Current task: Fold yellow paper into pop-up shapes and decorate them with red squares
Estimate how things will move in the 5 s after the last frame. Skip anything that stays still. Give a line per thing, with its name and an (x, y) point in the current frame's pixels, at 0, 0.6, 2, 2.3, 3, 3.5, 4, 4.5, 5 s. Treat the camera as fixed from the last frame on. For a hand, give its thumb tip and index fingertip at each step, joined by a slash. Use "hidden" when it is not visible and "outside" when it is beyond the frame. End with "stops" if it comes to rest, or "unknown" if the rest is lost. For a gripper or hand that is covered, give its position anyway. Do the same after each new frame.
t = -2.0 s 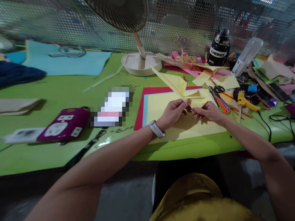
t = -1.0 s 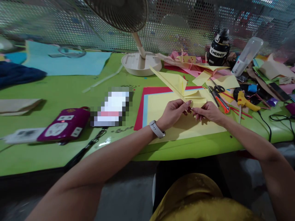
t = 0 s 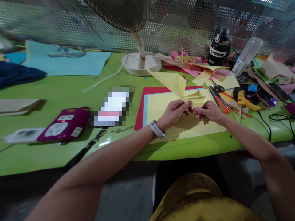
folded yellow paper: (183, 92) (186, 94) (180, 101) (184, 83) (180, 96) (182, 97) (180, 96) (180, 95) (177, 97)
left hand: (193, 102)/(192, 110) (195, 104)/(192, 112) (169, 89)/(172, 97) (177, 94)/(178, 92) (190, 98)/(191, 99) (192, 104)/(191, 105) (188, 98)/(192, 99) (192, 101)/(196, 99) (192, 101)/(194, 100)
right hand: (191, 112)/(195, 115) (192, 112)/(194, 112) (204, 94)/(204, 95) (201, 98)/(199, 92) (190, 111)/(196, 106) (193, 117)/(189, 115) (194, 104)/(197, 110) (196, 101)/(200, 108) (193, 104)/(197, 110)

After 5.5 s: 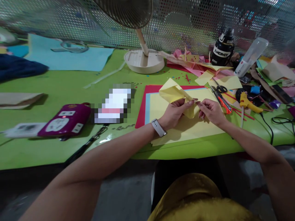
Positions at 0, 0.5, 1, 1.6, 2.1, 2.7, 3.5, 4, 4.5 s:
left hand: (195, 101)/(196, 100) (195, 101)/(197, 101) (193, 101)/(196, 101) (194, 100)/(195, 99) (196, 101)/(193, 106) (197, 102)/(194, 104) (195, 99)/(193, 102) (193, 97)/(191, 98) (193, 96)/(192, 98)
right hand: (196, 104)/(199, 110) (195, 105)/(199, 111) (195, 104)/(199, 109) (194, 106)/(199, 111) (193, 108)/(198, 113) (193, 109)/(198, 113) (191, 110)/(196, 116) (190, 116)/(195, 116) (194, 113)/(198, 118)

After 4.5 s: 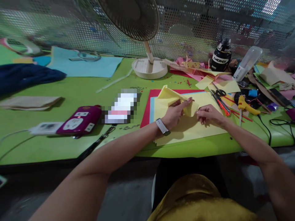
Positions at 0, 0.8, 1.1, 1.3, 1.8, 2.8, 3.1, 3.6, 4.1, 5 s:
folded yellow paper: (177, 98) (180, 99) (188, 93) (187, 91) (197, 114) (195, 102) (194, 100) (193, 105) (190, 104) (188, 93)
left hand: (193, 99)/(192, 101) (196, 101)/(194, 106) (197, 102)/(192, 110) (197, 104)/(192, 112) (193, 123)/(188, 123) (186, 97)/(188, 104) (190, 105)/(190, 103) (189, 109)/(186, 108) (181, 87)/(181, 96) (174, 82)/(171, 84)
right hand: (193, 114)/(197, 119) (195, 109)/(199, 113) (199, 102)/(203, 109) (199, 101)/(203, 109) (202, 102)/(203, 101) (201, 96)/(205, 99) (199, 96)/(202, 98) (204, 96)/(206, 98) (210, 97)/(211, 101) (211, 92)/(209, 97)

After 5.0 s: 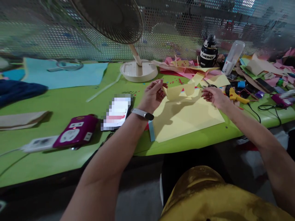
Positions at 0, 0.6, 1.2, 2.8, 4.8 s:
folded yellow paper: (182, 91) (190, 81) (181, 103) (182, 77) (185, 95)
left hand: (166, 81)/(163, 84) (145, 68)/(158, 78) (170, 98)/(170, 99) (156, 78)/(162, 82) (180, 92)/(179, 95)
right hand: (203, 87)/(202, 92) (196, 88)/(196, 92) (215, 97)/(211, 96) (197, 79)/(200, 84) unknown

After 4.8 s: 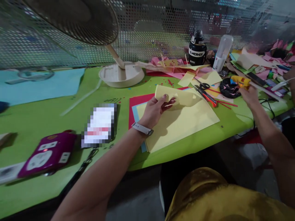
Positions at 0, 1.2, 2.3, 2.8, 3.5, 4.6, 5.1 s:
yellow hot glue gun: hidden (183, 92) (183, 92) (183, 92) (182, 92) (219, 72) (230, 88)

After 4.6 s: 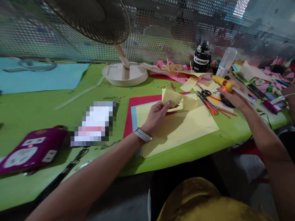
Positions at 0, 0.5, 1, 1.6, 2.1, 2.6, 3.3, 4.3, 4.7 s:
folded yellow paper: (179, 101) (179, 100) (176, 99) (171, 98) (175, 100) (173, 98) (174, 100) stops
yellow hot glue gun: (224, 83) (231, 98) (232, 102) stops
thin stick: hidden hidden hidden hidden hidden hidden (210, 86) (187, 63) (180, 70)
left hand: (173, 101)/(175, 103) (172, 100)/(173, 102) (168, 98)/(167, 101) (163, 96)/(162, 98) (166, 98)/(165, 100) (164, 96)/(163, 99) (166, 97)/(164, 102) (165, 99)/(162, 106) (164, 99)/(164, 106)
right hand: (217, 88)/(222, 87) (228, 102)/(229, 95) (232, 97)/(229, 95) (210, 101)/(209, 99) (209, 107)/(211, 104) (201, 95)/(202, 94) (208, 84)/(210, 78) (189, 48)/(182, 53) (178, 64)/(176, 64)

